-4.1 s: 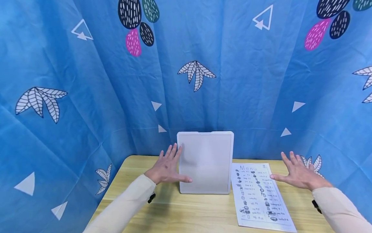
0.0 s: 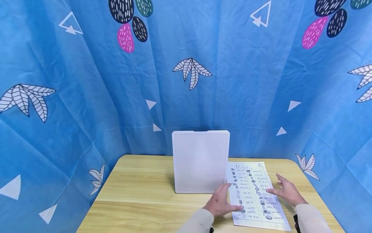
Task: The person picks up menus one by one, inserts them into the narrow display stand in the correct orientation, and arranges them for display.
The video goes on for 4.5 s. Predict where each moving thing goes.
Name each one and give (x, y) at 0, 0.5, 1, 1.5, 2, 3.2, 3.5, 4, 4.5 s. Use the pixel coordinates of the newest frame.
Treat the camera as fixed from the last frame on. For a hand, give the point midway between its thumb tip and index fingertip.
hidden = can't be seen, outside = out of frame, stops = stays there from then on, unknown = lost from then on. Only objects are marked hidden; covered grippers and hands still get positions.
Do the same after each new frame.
white paper menu sheet: (253, 192) (253, 192) (253, 192) (251, 192) (251, 193) (253, 189) (254, 185) (257, 179) (262, 173)
left hand: (235, 196) (235, 198) (236, 197) (236, 196) (231, 195) (231, 191) (232, 190) (231, 184) (233, 179)
right hand: (270, 183) (271, 185) (270, 187) (268, 188) (268, 188) (273, 190) (275, 187) (279, 182) (285, 180)

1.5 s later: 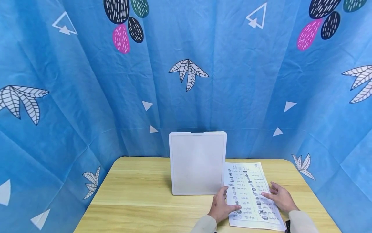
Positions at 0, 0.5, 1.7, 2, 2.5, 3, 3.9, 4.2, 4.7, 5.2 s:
white paper menu sheet: (249, 193) (249, 194) (250, 190) (252, 186) (254, 179) (259, 174) (259, 165) (258, 163) (256, 157) (250, 149)
left hand: (233, 197) (228, 196) (229, 192) (229, 191) (229, 186) (230, 180) (227, 168) (226, 164) (222, 158) (216, 153)
right hand: (265, 188) (265, 188) (270, 190) (272, 188) (276, 183) (282, 180) (283, 173) (283, 171) (281, 167) (275, 159)

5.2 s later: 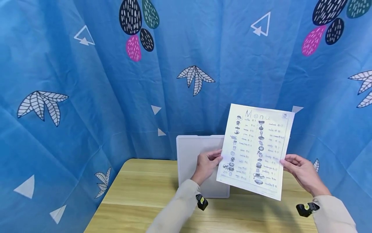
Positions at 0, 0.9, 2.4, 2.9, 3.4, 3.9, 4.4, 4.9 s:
white paper menu sheet: (255, 151) (235, 140) (219, 118) (214, 110) (208, 105) (207, 99) (205, 97) (204, 94)
left hand: (221, 155) (204, 145) (189, 127) (184, 120) (178, 116) (177, 111) (175, 108) (173, 106)
right hand: (280, 162) (260, 147) (243, 127) (238, 119) (231, 115) (230, 110) (228, 107) (227, 105)

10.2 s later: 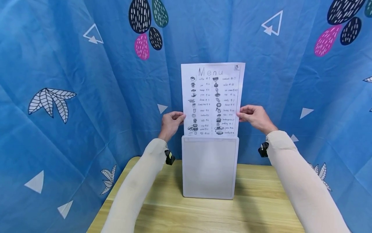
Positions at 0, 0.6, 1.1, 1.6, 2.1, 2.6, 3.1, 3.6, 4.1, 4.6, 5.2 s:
white paper menu sheet: (212, 104) (212, 106) (212, 108) (213, 109) (212, 112) (212, 114) (212, 116) (211, 117) (212, 119) (211, 121) (211, 123)
left hand: (182, 115) (182, 115) (182, 115) (183, 117) (182, 119) (182, 121) (182, 123) (182, 114) (183, 114) (183, 116) (182, 118)

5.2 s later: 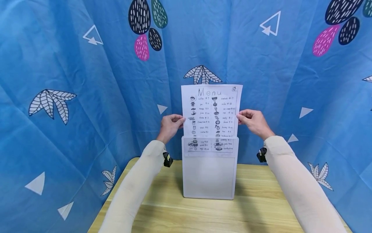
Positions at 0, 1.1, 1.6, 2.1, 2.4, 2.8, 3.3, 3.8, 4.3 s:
white paper menu sheet: (211, 123) (211, 126) (211, 128) (211, 129) (210, 130) (211, 131) (211, 133) stops
left hand: (182, 119) (182, 117) (181, 109) (181, 111) (181, 112) (181, 113) (181, 116) (181, 118) (179, 104)
right hand: (235, 116) (235, 119) (236, 109) (236, 107) (236, 108) (237, 109) (236, 112) stops

